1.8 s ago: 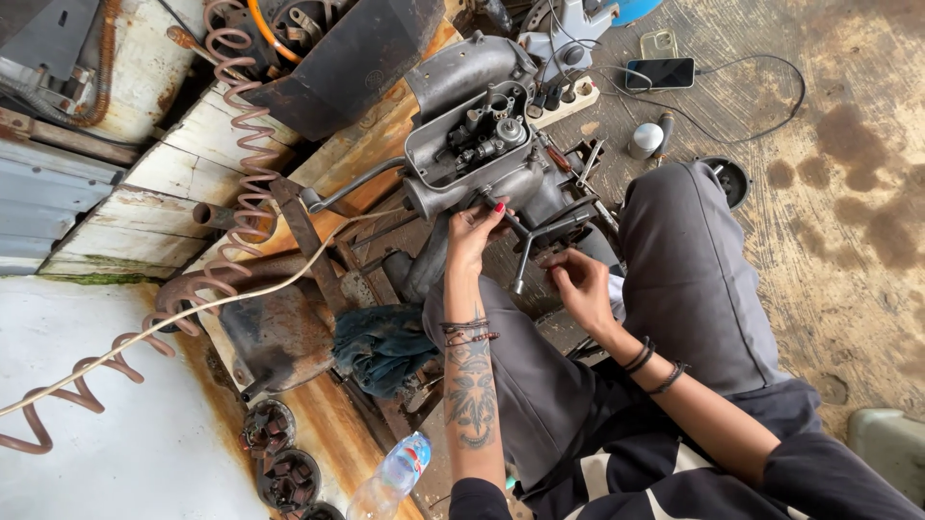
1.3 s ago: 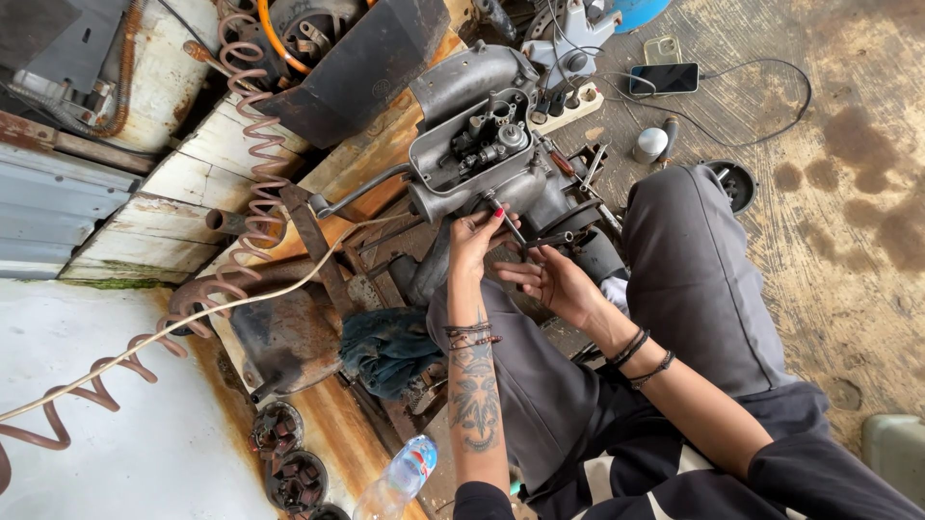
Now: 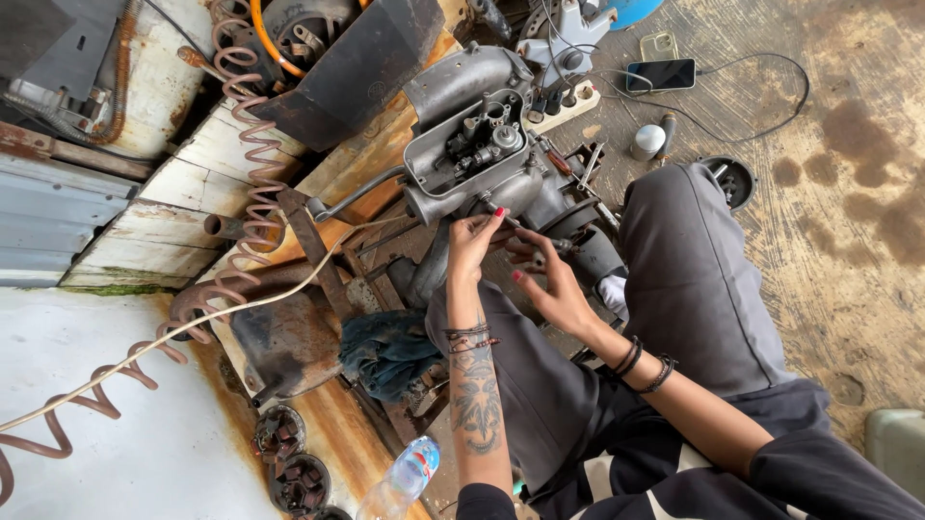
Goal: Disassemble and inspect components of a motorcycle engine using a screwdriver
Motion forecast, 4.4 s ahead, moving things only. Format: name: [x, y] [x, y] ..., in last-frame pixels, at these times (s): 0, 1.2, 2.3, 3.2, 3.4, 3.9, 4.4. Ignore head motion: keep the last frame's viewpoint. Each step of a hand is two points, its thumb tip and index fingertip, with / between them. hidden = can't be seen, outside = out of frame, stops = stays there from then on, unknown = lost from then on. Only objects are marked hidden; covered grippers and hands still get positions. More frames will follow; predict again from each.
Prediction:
left hand: [505, 210]/[503, 214] [496, 212]/[503, 201] [495, 210]/[506, 210] [486, 206]/[502, 203] [486, 207]/[502, 202] [487, 204]/[502, 206] [499, 206]/[499, 206]
right hand: [510, 274]/[515, 227] [532, 260]/[524, 235] [541, 247]/[526, 237] [526, 273]/[518, 261] [531, 273]/[519, 266] [523, 272]/[521, 233] [513, 292]/[501, 280]

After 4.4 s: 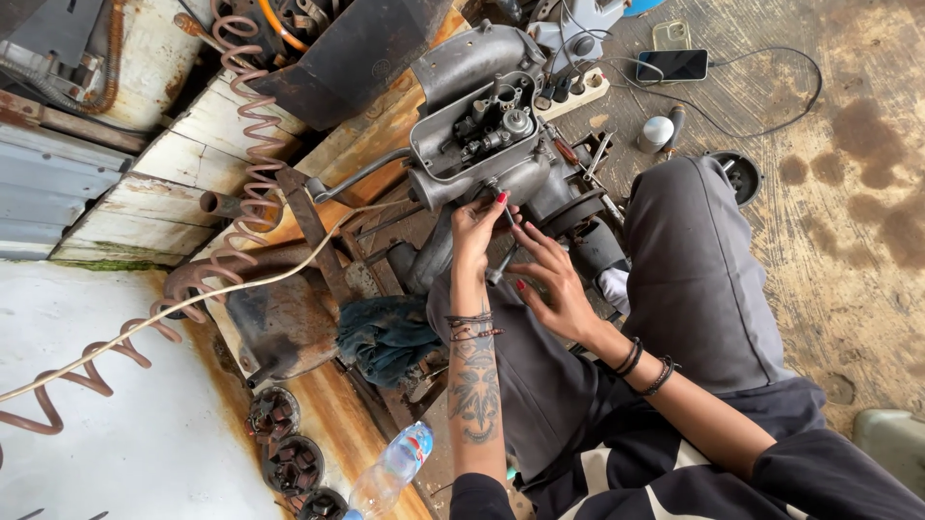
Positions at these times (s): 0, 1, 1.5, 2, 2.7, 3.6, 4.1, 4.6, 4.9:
Y-shaped socket wrench: [517, 243] [519, 243] [525, 250] [560, 230] [559, 198] [562, 174] [566, 173] [565, 181] [545, 185]
small dark bolt: hidden hidden [511, 207] [563, 205] [750, 186] [713, 191] hidden hidden hidden
left hand: [506, 195]/[506, 195] [500, 205]/[503, 204] [514, 218]/[520, 210] [548, 224]/[551, 212] [564, 202]/[569, 189] [561, 186]/[560, 165] [569, 184]/[565, 166] [566, 191]/[564, 173] [549, 184]/[548, 176]
right hand: [518, 284]/[507, 271] [505, 208]/[496, 187] [516, 208]/[521, 201] [565, 214]/[566, 202] [755, 183]/[763, 183] [722, 198]/[712, 191] [709, 193]/[706, 192] [731, 185]/[733, 174] [736, 215]/[735, 203]

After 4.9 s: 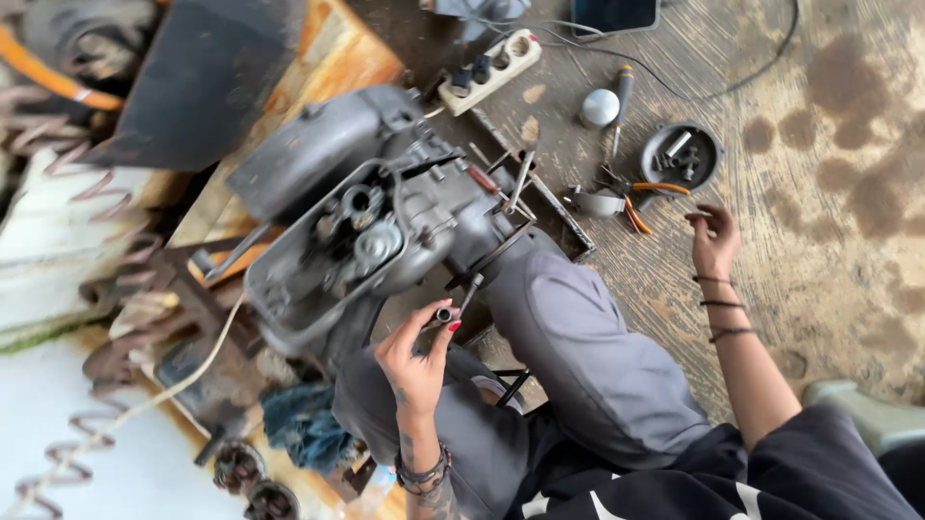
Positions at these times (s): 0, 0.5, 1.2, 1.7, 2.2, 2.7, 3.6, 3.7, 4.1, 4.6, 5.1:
Y-shaped socket wrench: [451, 315] outside [448, 499] [403, 348] [409, 311] [399, 304] [406, 325] [407, 330] [401, 347] [404, 340] [402, 331]
left hand: [455, 313]/[454, 301] outside [408, 449]/[406, 433] [382, 310]/[391, 301] [394, 269]/[400, 265] [396, 270]/[394, 264] [415, 337]/[404, 320] [411, 337]/[414, 346] [390, 359]/[394, 362] [405, 331]/[405, 339] [398, 330]/[421, 344]
right hand: [700, 219]/[698, 205] [502, 440]/[490, 441] outside [383, 379]/[397, 350] [397, 332]/[394, 334] [371, 324]/[378, 348] [376, 320]/[386, 335] [377, 320]/[387, 336] [436, 334]/[431, 334] [393, 356]/[422, 358] [402, 354]/[416, 341]

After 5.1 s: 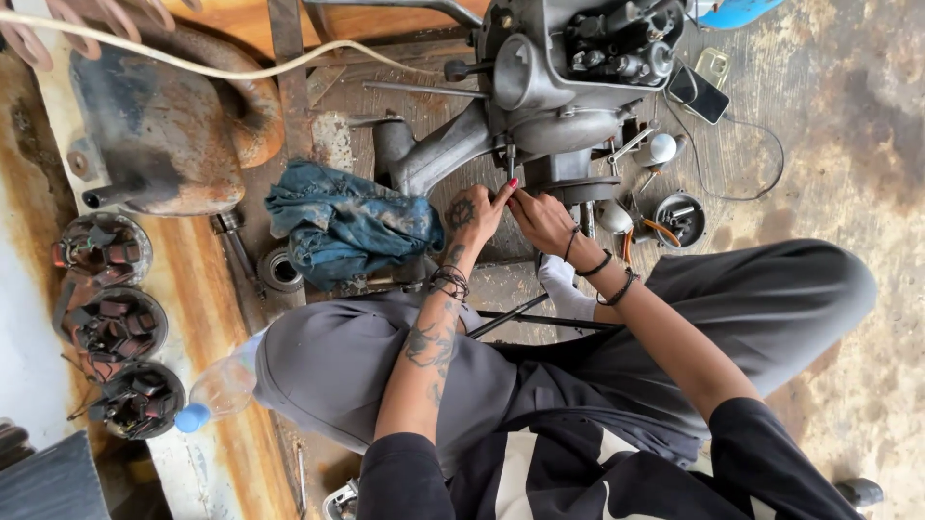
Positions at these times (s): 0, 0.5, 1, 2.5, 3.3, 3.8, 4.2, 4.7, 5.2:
left hand: [517, 183]/[495, 214] [516, 180]/[498, 215] [512, 180]/[496, 221] [521, 180]/[503, 217] [538, 190]/[503, 214] [535, 181]/[493, 181] [525, 188]/[497, 216] [520, 193]/[499, 209] [531, 185]/[505, 202]
right hand: [510, 203]/[514, 204] [512, 203]/[520, 204] [513, 206]/[525, 207] [514, 205]/[531, 211] [511, 197]/[527, 205] [514, 186]/[520, 205] [512, 191]/[523, 211] [509, 193]/[516, 211] [515, 181]/[514, 206]

